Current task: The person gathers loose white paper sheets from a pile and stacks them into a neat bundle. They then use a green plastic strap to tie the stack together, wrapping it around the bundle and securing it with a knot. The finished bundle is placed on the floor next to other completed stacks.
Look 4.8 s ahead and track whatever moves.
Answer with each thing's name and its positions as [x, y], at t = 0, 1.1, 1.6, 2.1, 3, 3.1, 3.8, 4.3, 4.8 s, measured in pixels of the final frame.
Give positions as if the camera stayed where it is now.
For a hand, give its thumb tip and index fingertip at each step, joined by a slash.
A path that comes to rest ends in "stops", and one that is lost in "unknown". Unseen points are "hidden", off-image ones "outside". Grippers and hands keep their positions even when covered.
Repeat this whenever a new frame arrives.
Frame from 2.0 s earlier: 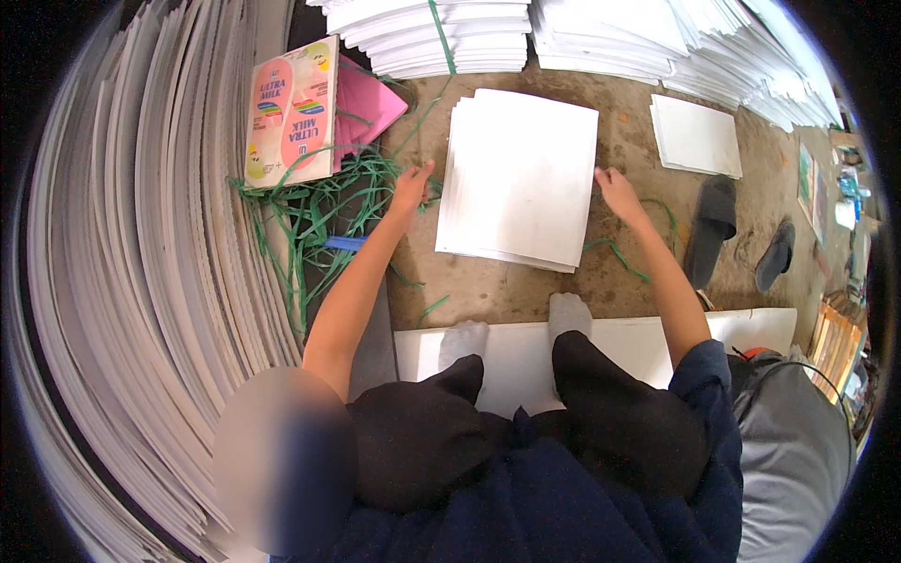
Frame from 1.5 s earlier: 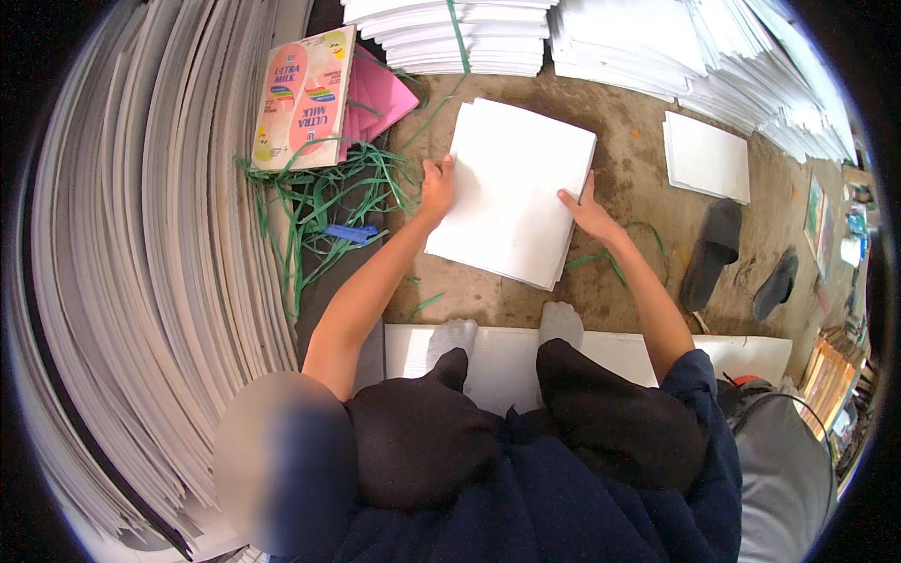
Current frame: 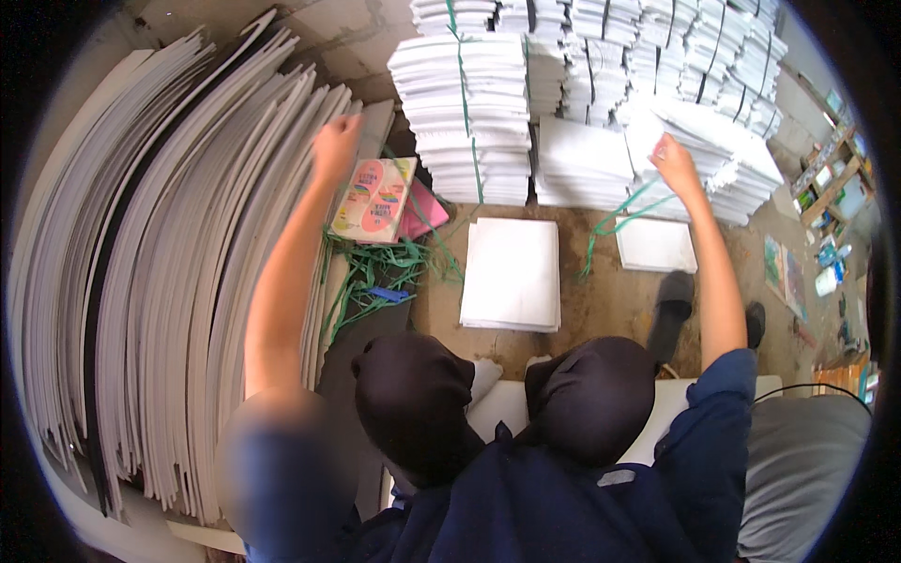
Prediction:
green plastic strap: [608, 222] [587, 269] stops
batch of white paper sheets: [583, 148] [570, 148] [547, 251] [505, 274] [505, 274] [505, 274] hidden hidden hidden
batch of white paper sheets: hidden hidden [564, 155] [564, 155] [568, 188] [563, 195] [497, 276] [505, 270] [505, 268]
left hand: [362, 119]/[353, 131] [548, 164]/[542, 175] [498, 234]/[496, 240] [499, 256]/[476, 228] [576, 218]/[572, 215] [557, 254]/[562, 252] [464, 277]/[445, 276] [479, 273]/[461, 270] [538, 182]/[522, 180]
right hand: [651, 155]/[657, 147] [587, 171]/[579, 181] [578, 255]/[584, 253] [550, 262]/[573, 251] [596, 192]/[589, 200] [596, 201]/[596, 207] [539, 273]/[563, 273] [531, 275]/[557, 271] [587, 225]/[590, 230]

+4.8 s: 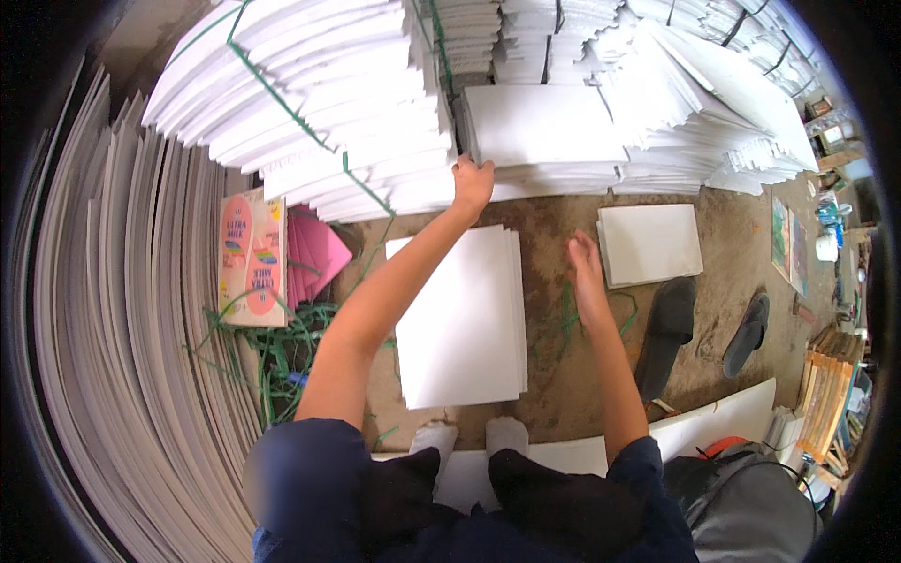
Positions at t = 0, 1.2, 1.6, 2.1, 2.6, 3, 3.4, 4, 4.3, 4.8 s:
batch of white paper sheets: [539, 125] [455, 320] [454, 320] [454, 320] [454, 320] [454, 320] [454, 320] hidden hidden hidden
batch of white paper sheets: hidden [543, 138] [543, 138] [542, 133] [542, 176] [570, 229] [619, 247] [467, 308] [468, 309] [461, 344]
batch of white paper sheets: hidden hidden hidden hidden hidden [501, 176] [516, 165] [512, 194] [512, 194] [545, 178]
left hand: [492, 166]/[467, 158] [424, 327]/[384, 285] [494, 258]/[476, 208] [504, 158]/[469, 166] [542, 283]/[524, 253] [441, 242]/[450, 233] [480, 183]/[476, 181] [418, 315]/[385, 270] [428, 315]/[388, 276] [460, 195]/[449, 176]
right hand: [575, 245]/[578, 236] [492, 332]/[521, 286] [558, 271]/[581, 254] [579, 254]/[581, 244] [584, 200]/[566, 199] [613, 268]/[594, 260] [656, 276]/[647, 266] [501, 343]/[529, 298] [495, 335]/[537, 291] [599, 216]/[597, 213]

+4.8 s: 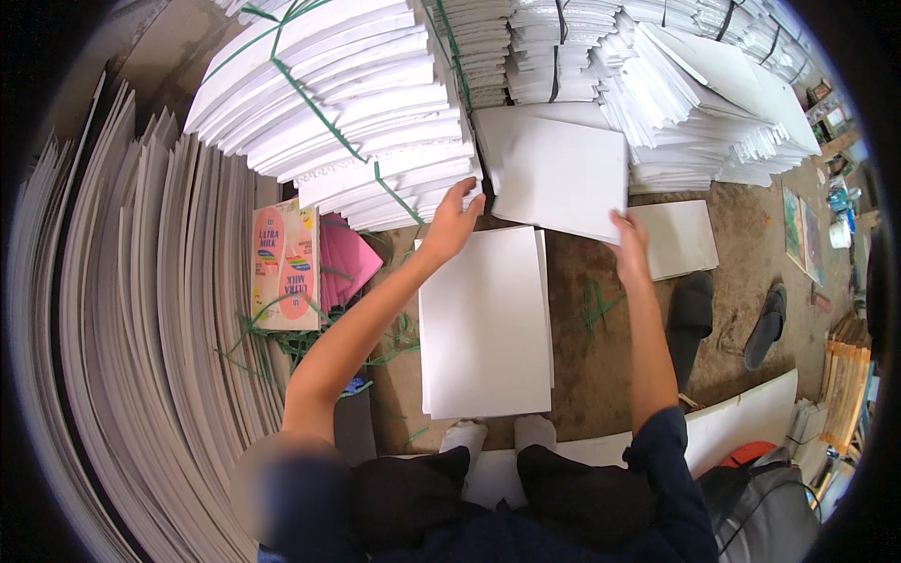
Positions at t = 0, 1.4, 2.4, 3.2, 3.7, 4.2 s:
batch of white paper sheets: [560, 177] [600, 296] [476, 271] [472, 314] [483, 320] [482, 324]
left hand: [483, 198]/[471, 181] [472, 344]/[502, 333] [425, 278]/[409, 252] [421, 325]/[399, 281] [441, 327]/[427, 295] [436, 224]/[421, 190]
right hand: [615, 213]/[613, 211] [670, 307]/[651, 286] [561, 285]/[583, 242] [542, 313]/[561, 283] [531, 316]/[549, 285] [575, 194]/[572, 195]

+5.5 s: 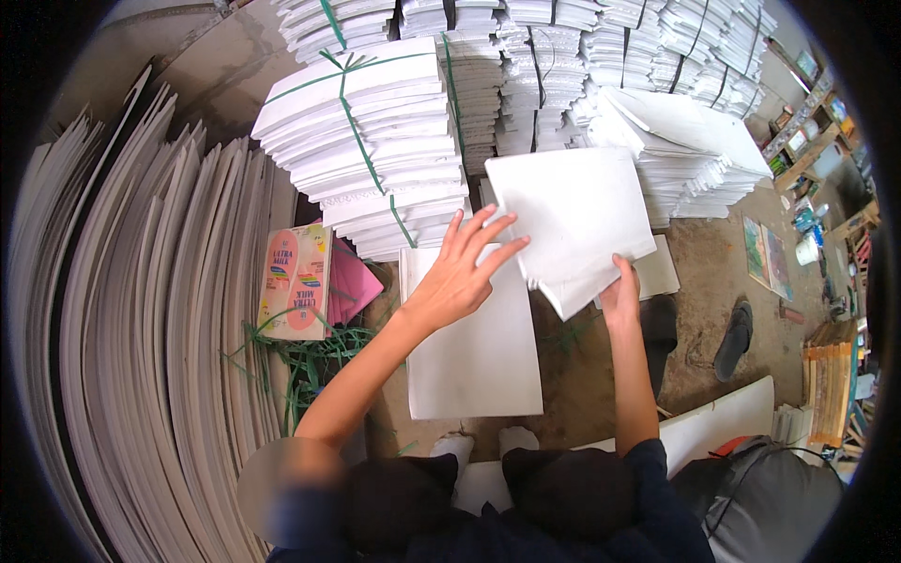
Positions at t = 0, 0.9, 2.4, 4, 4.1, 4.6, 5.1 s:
batch of white paper sheets: [570, 218] [463, 314] [461, 331] hidden hidden hidden hidden
white paper sheet: hidden [645, 277] [470, 331] [469, 341] stops
batch of ribbed white sheets: hidden [527, 209] [527, 209] [534, 199] [532, 196] [549, 193] [433, 301]
left hand: [483, 272]/[518, 237] [463, 374]/[476, 346] [437, 343]/[403, 316] [452, 285]/[428, 247] [451, 285]/[429, 248] [425, 269]/[413, 248] [347, 246]/[383, 243]
right hand: [616, 255]/[613, 246] [685, 293]/[691, 270] [513, 313]/[531, 277] [542, 209]/[543, 214] [544, 204]/[546, 209] [591, 216]/[583, 213] [526, 294]/[519, 291]

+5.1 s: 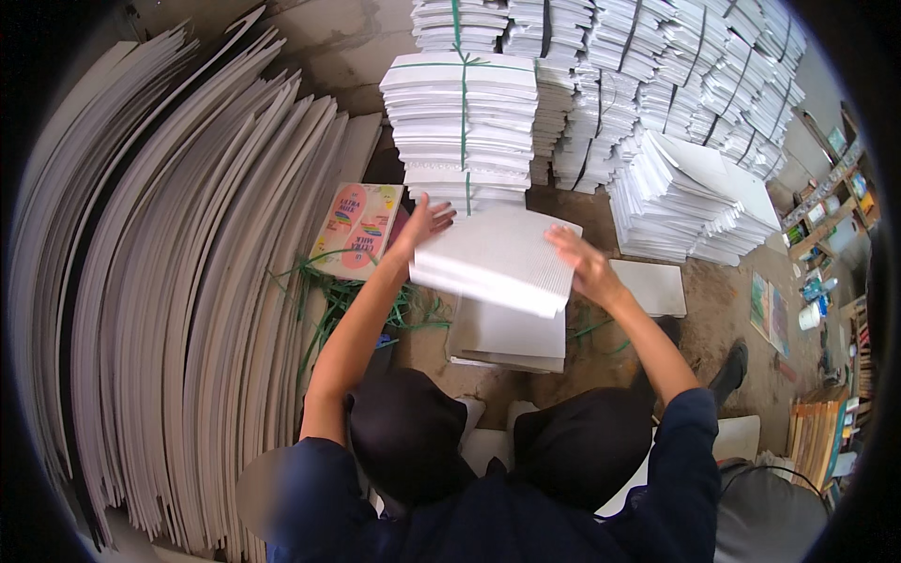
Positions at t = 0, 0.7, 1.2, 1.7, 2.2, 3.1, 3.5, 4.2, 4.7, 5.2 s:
batch of ribbed white sheets: [498, 259] [512, 282] [541, 165] [516, 290] stops
left hand: [441, 198]/[463, 210] [489, 275]/[470, 251] [481, 181]/[474, 159] [466, 302]/[474, 284] [492, 274]/[468, 248] [480, 240]/[464, 229] [503, 226]/[491, 215] [498, 236]/[480, 217] [477, 273]/[469, 259] [444, 308]/[455, 308]
right hand: [575, 261]/[573, 253] [551, 289]/[571, 263] [599, 191]/[604, 174] [578, 318]/[569, 304] [556, 277]/[570, 258] [577, 257]/[580, 257] [559, 237]/[573, 226] [587, 283]/[597, 277] [566, 287]/[571, 292] [554, 369]/[569, 320]

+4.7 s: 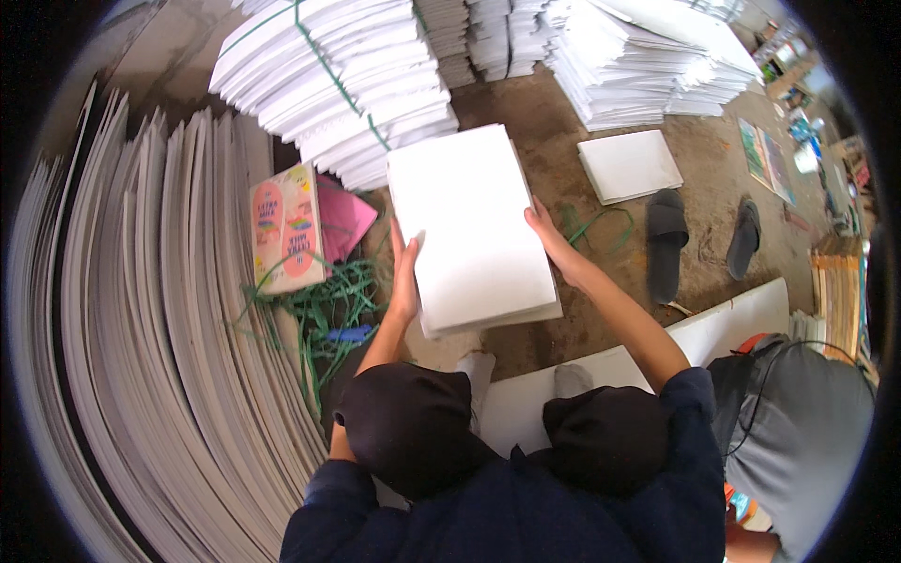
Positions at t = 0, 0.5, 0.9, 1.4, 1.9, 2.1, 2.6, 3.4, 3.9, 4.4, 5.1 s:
green plastic strap: [581, 229] [581, 229] [581, 229] [577, 224] [609, 235] [611, 231] [583, 222] [436, 201] [437, 174] [455, 220] [438, 159]
left hand: [414, 238]/[402, 218] [396, 293]/[412, 276] [421, 314]/[415, 297] [407, 300]/[401, 285] [415, 301]/[406, 288] [409, 292]/[399, 294] [356, 244]/[355, 262] [425, 215]/[420, 207] [416, 205]/[423, 211] [391, 178]/[401, 170] [433, 183]/[452, 205]
right hand: [529, 211]/[537, 204] [549, 314]/[547, 240] [537, 323]/[556, 247] [571, 257]/[561, 233] [569, 255]/[571, 240] [575, 248]/[573, 239] [593, 183]/[591, 177] [492, 177]/[461, 154] [484, 201]/[474, 171] [501, 192]/[492, 175] [466, 211]/[466, 173]

